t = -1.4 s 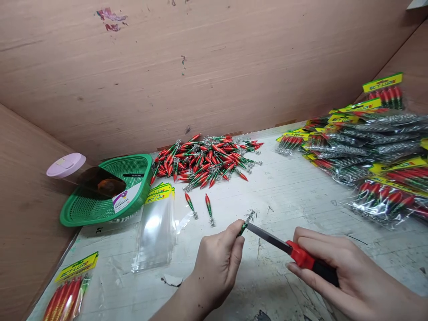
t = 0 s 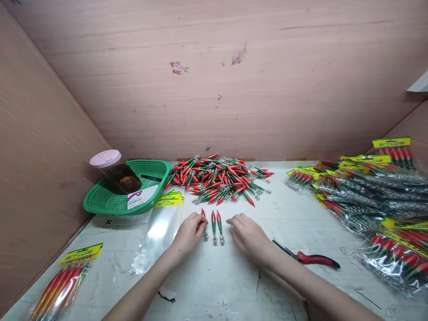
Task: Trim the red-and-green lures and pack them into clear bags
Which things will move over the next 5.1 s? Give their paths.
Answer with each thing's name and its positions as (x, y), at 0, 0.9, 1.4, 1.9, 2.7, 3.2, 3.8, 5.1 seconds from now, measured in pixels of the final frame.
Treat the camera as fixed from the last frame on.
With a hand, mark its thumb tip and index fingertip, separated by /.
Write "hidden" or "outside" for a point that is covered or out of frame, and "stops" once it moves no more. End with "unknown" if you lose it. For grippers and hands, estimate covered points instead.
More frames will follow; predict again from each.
red-and-green lure: hidden (210, 201) (217, 212) (222, 227) (225, 233) (197, 229) stops
red-and-green lure: hidden (233, 203) (230, 218) (232, 227) (233, 232) (221, 227) stops
left hand: (204, 219)/(208, 222) (213, 195)/(216, 192) (227, 211)/(232, 207) (228, 214)/(236, 211) (225, 219)/(237, 220) (197, 215)/(196, 213) (216, 195)/(215, 193) (206, 177)/(200, 174)
right hand: (233, 226)/(228, 222) (253, 194)/(247, 194) (249, 209)/(243, 197) (248, 215)/(237, 199) (239, 219)/(239, 213) (223, 210)/(225, 208) (229, 192)/(228, 187) (260, 191)/(258, 188)

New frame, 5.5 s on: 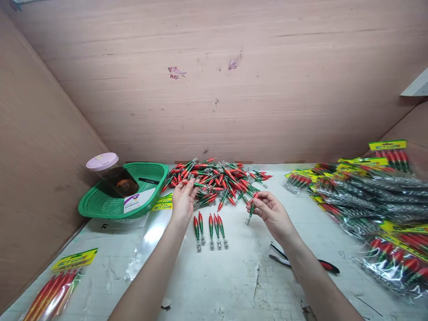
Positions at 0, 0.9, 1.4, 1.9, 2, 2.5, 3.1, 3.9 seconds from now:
red-and-green lure: (196, 185) (204, 188) (210, 196) (221, 211) (224, 215) (228, 227) (215, 228) (219, 226)
red-and-green lure: (252, 208) (218, 180) (239, 165) (247, 202) (242, 214) (236, 228) (231, 231) (215, 227)
red-and-green lure: hidden hidden (251, 163) (259, 214) (256, 220) (250, 231) (246, 231) (241, 228)
left hand: (195, 181)/(190, 181) (197, 184)/(198, 177) (205, 191)/(205, 178) (220, 202)/(217, 194) (225, 206)/(220, 198) (232, 216)/(229, 206) (213, 220)/(212, 218) (216, 217)/(217, 213)
right hand: (255, 198)/(256, 198) (220, 175)/(220, 172) (242, 155)/(244, 156) (247, 188)/(248, 190) (242, 199)/(242, 200) (233, 217)/(239, 219) (225, 218)/(234, 222) (231, 210)/(227, 213)

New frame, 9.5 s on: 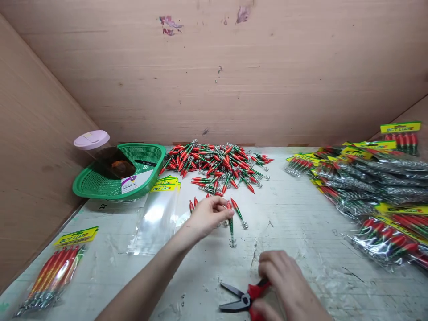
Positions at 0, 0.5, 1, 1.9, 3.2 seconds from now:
red-and-black pliers: (253, 300) (263, 310) stops
red-and-green lure: (231, 223) (230, 218) (229, 213) stops
red-and-green lure: (238, 212) (254, 210) (233, 212) stops
left hand: (236, 213)/(231, 210) (246, 210)/(249, 210) (213, 181)/(212, 180) (210, 177)/(207, 173) (225, 194)/(229, 188)
right hand: (256, 286)/(256, 277) (247, 206)/(250, 209) (225, 193)/(227, 191) (212, 180)/(216, 177) (235, 196)/(235, 196)

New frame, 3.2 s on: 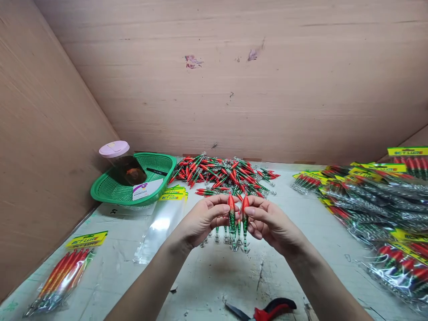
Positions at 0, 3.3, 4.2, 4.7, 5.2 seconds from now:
red-and-black pliers: (261, 313) hidden (299, 312) outside outside
red-and-green lure: (232, 219) (243, 233) stops
red-and-green lure: (245, 220) (248, 264) (247, 265) (250, 229) (249, 232)
left hand: (235, 207)/(239, 201) (263, 255)/(254, 244) (259, 250)/(252, 245) (253, 220)/(249, 213) (235, 208)/(235, 203)

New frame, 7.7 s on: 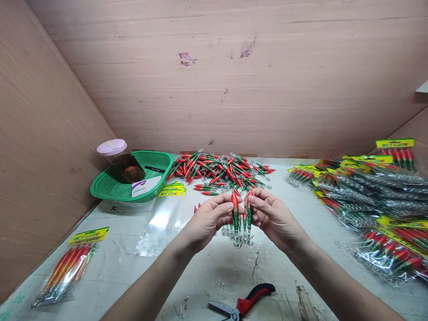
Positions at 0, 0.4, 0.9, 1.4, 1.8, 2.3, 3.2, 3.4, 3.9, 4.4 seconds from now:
red-and-green lure: (235, 217) (187, 221) (202, 217) (202, 217) (202, 217) (202, 217) (202, 217) (202, 217) (202, 217) hidden
red-and-green lure: (249, 215) (257, 226) (251, 224) (251, 224) (251, 224) (251, 224) (251, 224) (251, 224) (251, 224) hidden
red-and-green lure: hidden hidden hidden hidden (199, 176) (207, 179) (228, 205) (233, 212) (187, 213) hidden
red-and-green lure: hidden hidden hidden hidden hidden (223, 177) (242, 209) (243, 213) (257, 219) (236, 246)
left hand: (235, 203)/(240, 203) (191, 212)/(190, 213) (214, 194)/(213, 192) (206, 190)/(205, 189) (203, 175)/(202, 173) (209, 173)/(209, 172) (233, 198)/(233, 188) (239, 203)/(238, 193) (198, 206)/(196, 202) (240, 230)/(238, 221)
right hand: (249, 197)/(251, 198) (249, 210)/(254, 214) (223, 186)/(224, 183) unknown

